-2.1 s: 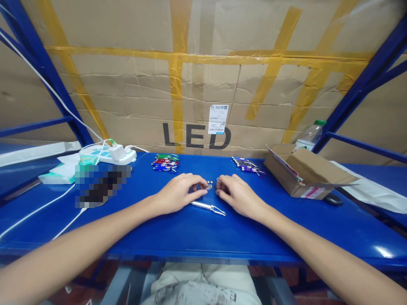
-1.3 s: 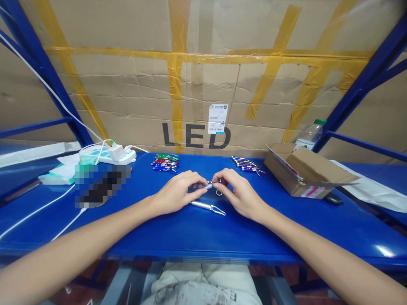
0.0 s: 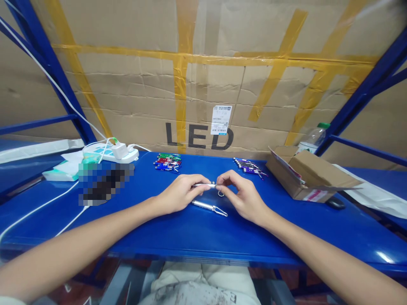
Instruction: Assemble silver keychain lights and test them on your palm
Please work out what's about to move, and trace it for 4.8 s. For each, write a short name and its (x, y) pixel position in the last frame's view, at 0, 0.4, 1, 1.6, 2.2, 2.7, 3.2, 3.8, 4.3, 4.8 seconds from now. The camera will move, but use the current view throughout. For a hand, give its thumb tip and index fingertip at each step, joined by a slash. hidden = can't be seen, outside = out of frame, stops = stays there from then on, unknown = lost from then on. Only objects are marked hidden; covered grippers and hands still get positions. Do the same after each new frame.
left hand: (209, 186)/(211, 189) (212, 186)/(212, 191) (214, 182)/(207, 198) (208, 190)/(213, 187) (210, 186)/(212, 186) (211, 186)/(212, 184) (209, 186)/(210, 185) (210, 192)/(209, 190) stops

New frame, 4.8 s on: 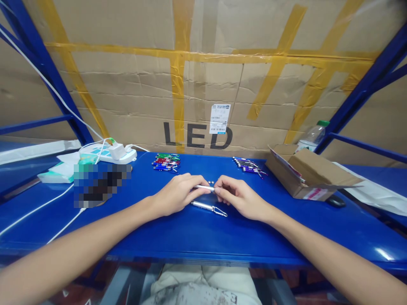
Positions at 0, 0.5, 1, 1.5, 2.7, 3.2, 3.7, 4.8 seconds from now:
small silver end cap: (213, 189) (213, 183) (211, 181) (211, 182) (211, 183) (211, 184) (212, 186) (213, 187)
silver carabiner clip: hidden (220, 192) (217, 194) (219, 194) (217, 182) (215, 180) (215, 186) (215, 184)
left hand: (208, 191)/(209, 188) (208, 185)/(208, 185) (206, 182)/(205, 182) (207, 183)/(206, 184) (208, 186)/(207, 184) stops
right hand: (214, 188)/(218, 195) (220, 183)/(220, 189) (221, 191)/(220, 196) (220, 185)/(221, 191) (219, 179)/(220, 190) (217, 183)/(210, 180) (214, 191)/(209, 190) (215, 187)/(207, 187)

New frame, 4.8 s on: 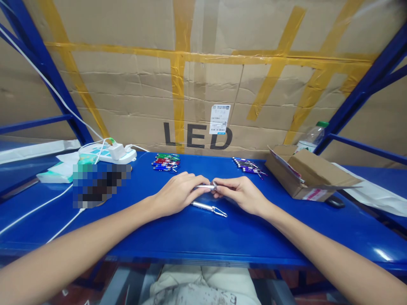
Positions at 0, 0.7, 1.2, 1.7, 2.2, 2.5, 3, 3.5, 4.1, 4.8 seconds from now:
silver keychain light body: (204, 186) (204, 186) (200, 181) (198, 194) (200, 203) stops
silver keychain light body: hidden hidden hidden (199, 180) (199, 180) (201, 182) (196, 184) (201, 186) (202, 187) (205, 190)
small silver end cap: (212, 187) (212, 185) (207, 181) (207, 195) (208, 205) stops
silver carabiner clip: (215, 185) (214, 184) (212, 181) (214, 197) (217, 205) stops
left hand: (208, 189)/(209, 187) (208, 189)/(206, 185) (203, 180)/(201, 183) (207, 195)/(203, 195) (211, 212)/(210, 206) (203, 185)/(207, 183) (197, 185)/(197, 183) (206, 186)/(205, 183) (207, 189)/(208, 185) (210, 195)/(210, 191)
right hand: (215, 188)/(207, 187) (214, 189)/(207, 189) (213, 184)/(208, 188) (221, 182)/(222, 191) (226, 183)/(217, 179) (220, 189)/(204, 182) (219, 188)/(210, 190) (219, 188)/(215, 190) (220, 189)/(218, 192) (214, 187)/(214, 187)

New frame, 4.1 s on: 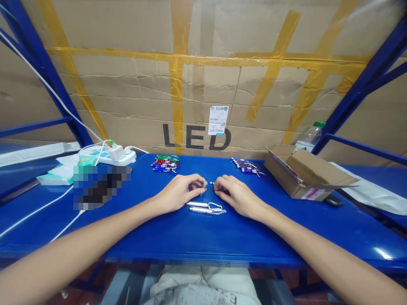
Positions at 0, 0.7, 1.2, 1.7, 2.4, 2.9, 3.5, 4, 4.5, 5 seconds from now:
left hand: (206, 190)/(207, 186) (209, 196)/(209, 192) (211, 199)/(209, 195) (210, 196)/(210, 192) (206, 190)/(205, 186) (206, 190)/(206, 187) (208, 191)/(207, 189) (206, 190)/(206, 188) (208, 198)/(210, 194) (208, 195)/(211, 192)
right hand: (219, 190)/(217, 193) (213, 188)/(213, 187) (212, 191)/(209, 183) (210, 193)/(211, 190) (218, 190)/(208, 189) (218, 191)/(218, 192) (221, 187)/(222, 193) (222, 194)/(220, 196) (213, 191)/(210, 187) (218, 182)/(215, 183)

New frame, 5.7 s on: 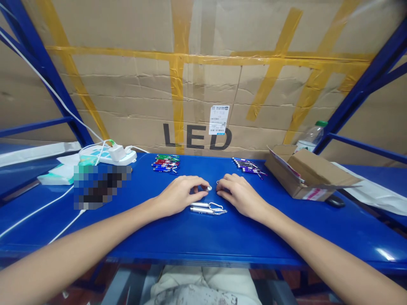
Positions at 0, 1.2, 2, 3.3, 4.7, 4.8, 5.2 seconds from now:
right hand: (219, 190)/(218, 193) (208, 195)/(215, 193) (225, 175)/(222, 174) (217, 183)/(217, 184) (212, 190)/(216, 192) (212, 189)/(216, 190) (215, 188)/(215, 192)

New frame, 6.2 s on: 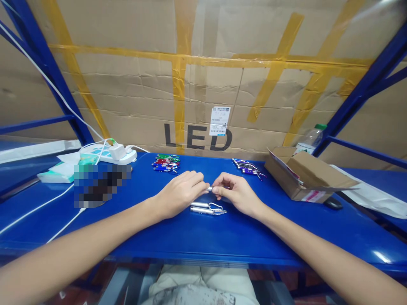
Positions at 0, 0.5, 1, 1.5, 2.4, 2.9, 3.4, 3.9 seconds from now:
silver carabiner clip: hidden hidden hidden hidden (223, 176) (214, 183) stops
right hand: (210, 190)/(214, 190) (212, 189)/(214, 194) (212, 186)/(216, 189) (216, 187)/(216, 192) (226, 176)/(224, 178) (216, 186)/(211, 184) (215, 187)/(208, 188) (215, 187)/(206, 188)

